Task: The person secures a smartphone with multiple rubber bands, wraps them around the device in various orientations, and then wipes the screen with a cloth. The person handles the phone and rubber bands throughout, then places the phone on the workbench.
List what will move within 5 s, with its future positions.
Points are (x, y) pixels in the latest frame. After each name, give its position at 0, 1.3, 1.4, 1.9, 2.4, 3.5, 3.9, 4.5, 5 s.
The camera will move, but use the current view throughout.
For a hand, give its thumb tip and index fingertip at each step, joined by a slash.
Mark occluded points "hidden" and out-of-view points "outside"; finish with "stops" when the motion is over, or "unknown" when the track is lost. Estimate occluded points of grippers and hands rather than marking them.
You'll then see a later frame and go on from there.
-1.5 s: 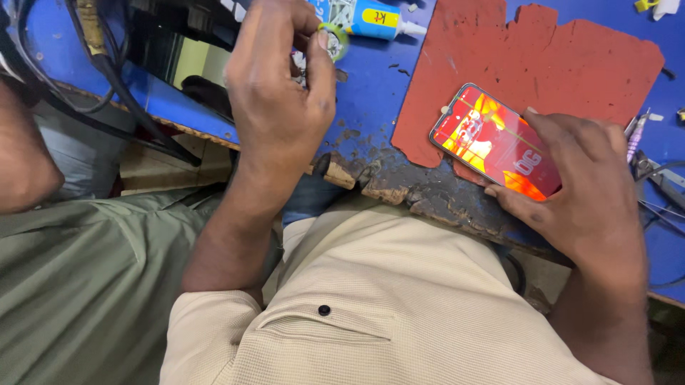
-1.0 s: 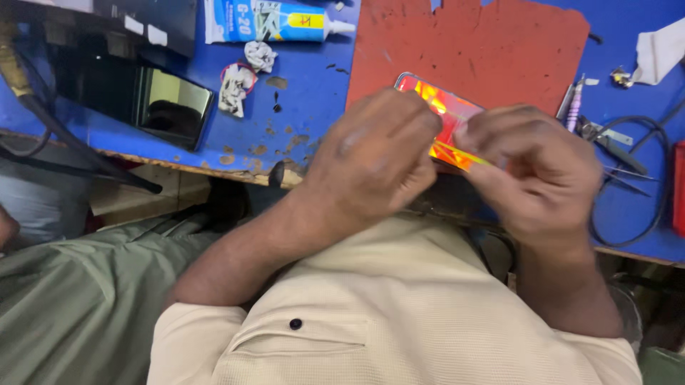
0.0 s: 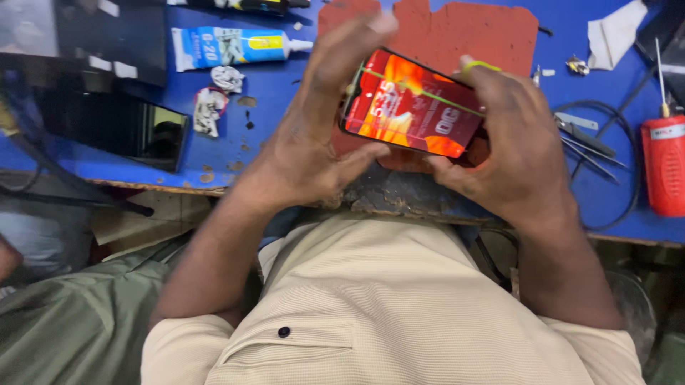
smartphone with pale back: (413, 106) (381, 87) (409, 111) (416, 139) (430, 68) (343, 94) (301, 91) (347, 119) (341, 92)
yellow rubber band: (482, 66) (612, 38) (603, 37) (452, 116) (443, 70) (376, 110) (405, 95) (371, 124) (371, 128)
left hand: (398, 165)/(367, 37) (396, 92)/outside (424, 127)/(426, 22) (433, 161)/(439, 43) (422, 110)/(385, 11) (353, 79)/outside (273, 49)/outside (266, 53)/(350, 9) (342, 76)/(378, 78)
right hand: (433, 155)/(468, 68) (597, 73)/(587, 48) (565, 82)/(593, 34) (448, 125)/(455, 81) (441, 123)/(472, 66) (374, 163)/(382, 124) (497, 125)/(519, 92) (410, 138)/(406, 103) (374, 157)/(381, 152)

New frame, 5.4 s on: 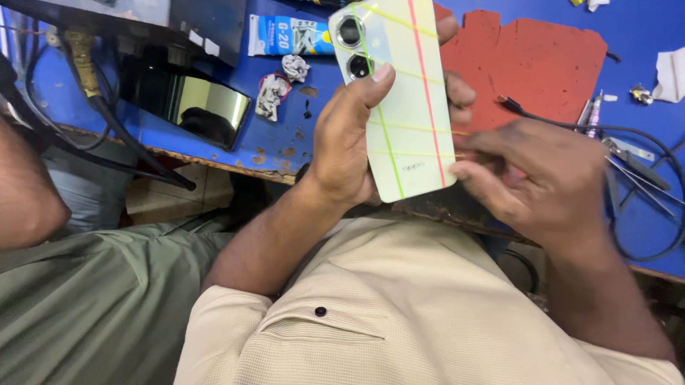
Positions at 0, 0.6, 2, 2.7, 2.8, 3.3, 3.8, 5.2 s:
smartphone with pale back: (396, 102) (410, 69) (412, 97) (416, 95) (412, 98) (245, 158) (179, 163) (313, 158)
yellow rubber band: (417, 130) (446, 134) (415, 113) (428, 115) (424, 116) (258, 168) (192, 174) (317, 170)
pink rubber band: (274, 83) (274, 83) (274, 83) (274, 83) (274, 83) (274, 83) (269, 76) (413, 110)
left hand: (381, 65)/(438, 37) (446, 93)/(393, 5) (401, 78)/(448, 36) (408, 100)/(415, 67) (404, 100)/(411, 67) (240, 155)/(254, 110) (171, 162)/(182, 117) (312, 151)/(341, 99)
right hand: (456, 164)/(475, 154) (437, 173)/(450, 172) (458, 183)/(471, 180) (453, 156)/(459, 130) (453, 155)/(461, 131) (411, 117)/(404, 99) (270, 85)/(252, 68) (412, 99)/(443, 85)

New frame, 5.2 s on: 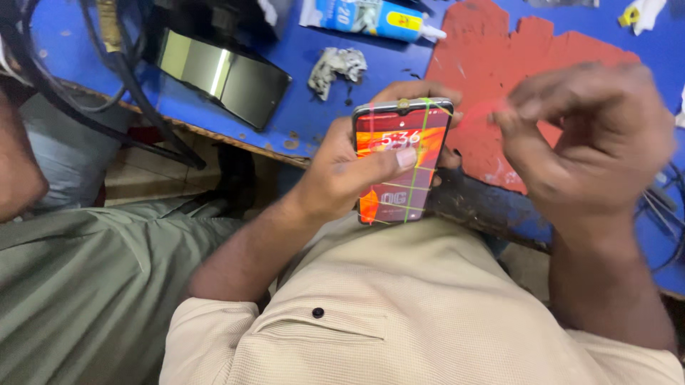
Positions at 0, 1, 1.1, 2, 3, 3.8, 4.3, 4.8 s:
smartphone with pale back: (399, 160) (522, 121) (547, 122) (547, 88) (447, 81) (463, 111) (458, 86) (465, 104)
yellow rubber band: (402, 173) hidden hidden (551, 94) (455, 93) (471, 135) (469, 131) (467, 128)
pink rubber band: (482, 118) (529, 175) (543, 144) (475, 116) (573, 81) (525, 101) (450, 128) (505, 106)
left hand: (408, 155)/(435, 100) (530, 119)/(596, 59) (546, 114)/(641, 45) (544, 81)/(553, 33) (448, 32)/(449, 3) (487, 96)/(514, 48) (495, 82)/(470, 29) (488, 90)/(513, 60)
right hand: (511, 110)/(558, 102) (563, 169)/(589, 132) (582, 152)/(606, 129) (472, 171)/(507, 161) (679, 174)/outside (572, 114)/(606, 111) (466, 163)/(500, 155) (530, 131)/(558, 116)

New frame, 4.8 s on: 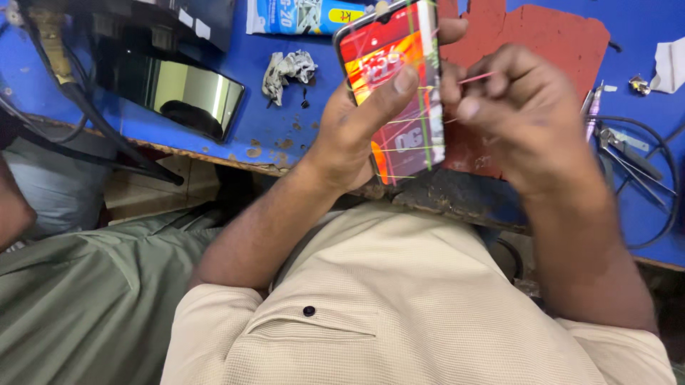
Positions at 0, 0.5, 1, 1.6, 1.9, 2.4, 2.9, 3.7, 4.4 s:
smartphone with pale back: (396, 91) (367, 82) (356, 59) (382, 64) (436, 92) (430, 85) (427, 93) (444, 106) (442, 117)
yellow rubber band: (402, 115) (375, 98) (367, 66) (388, 83) (437, 108) (439, 115) (435, 114) (441, 103) (437, 103)
pink rubber band: (462, 86) (489, 87) (377, 91) (392, 92) (437, 108) (437, 93) (434, 100) (451, 112) (462, 123)
left hand: (406, 75)/(443, 39) (370, 60)/(404, 21) (322, 7)/(366, 20) (286, 13)/outside (366, 30)/(476, 22) (445, 83)/outside (457, 92)/(400, 2) (473, 112)/(434, 26) (467, 111)/(437, 38)
right hand: (476, 109)/(504, 91) (634, 86)/(647, 113) (411, 167)/(398, 136) (489, 140)/(490, 114) (453, 173)/(438, 126) (446, 162)/(475, 110) (445, 158)/(480, 117) (495, 133)/(517, 109) (488, 110)/(494, 107)

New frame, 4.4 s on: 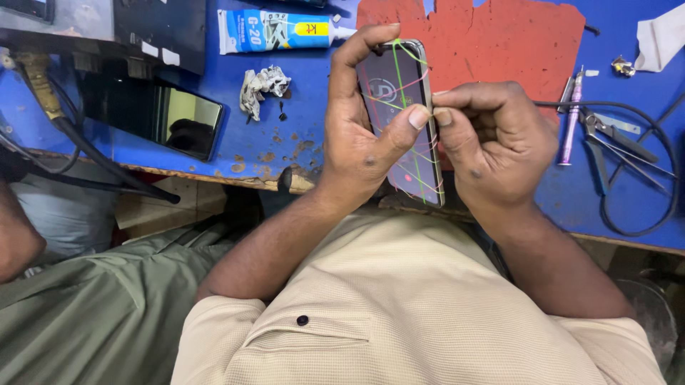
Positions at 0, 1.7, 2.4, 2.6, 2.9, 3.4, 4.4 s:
smartphone with pale back: (404, 120) outside outside outside outside outside outside
yellow rubber band: (394, 107) hidden outside outside outside outside outside
pink rubber band: (426, 123) outside outside outside outside outside outside
left hand: (424, 112)/(386, 43) outside outside outside outside outside outside
right hand: (450, 109)/(456, 104) outside (517, 8)/outside outside outside outside outside

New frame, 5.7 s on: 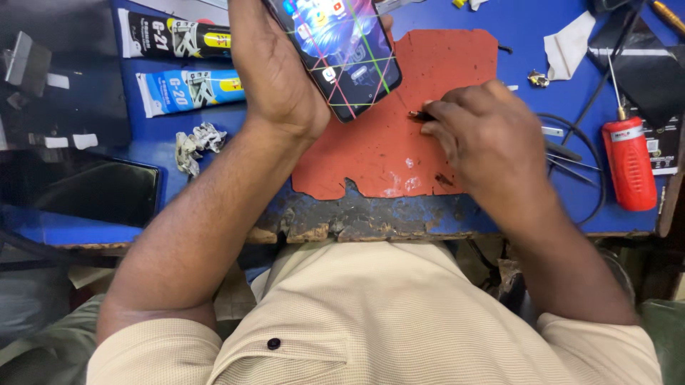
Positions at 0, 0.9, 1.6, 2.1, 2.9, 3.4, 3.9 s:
smartphone with pale back: (337, 43) (354, 47) (356, 36) (366, 38) (415, 17) outside outside
yellow rubber band: (342, 62) (362, 61) (371, 59) (375, 70) hidden hidden hidden
pink rubber band: (345, 51) (360, 57) (365, 48) (371, 57) (427, 36) outside outside
black charging cable: (423, 114) (404, 109) (410, 108) (553, 136) (476, 84) (619, 79) hidden
left hand: outside outside outside outside outside (287, 11)/outside unknown
right hand: (437, 124)/(442, 104) (412, 120)/(408, 111) (418, 120)/(414, 105) (403, 116)/(436, 44) (402, 85)/outside outside (485, 1)/outside

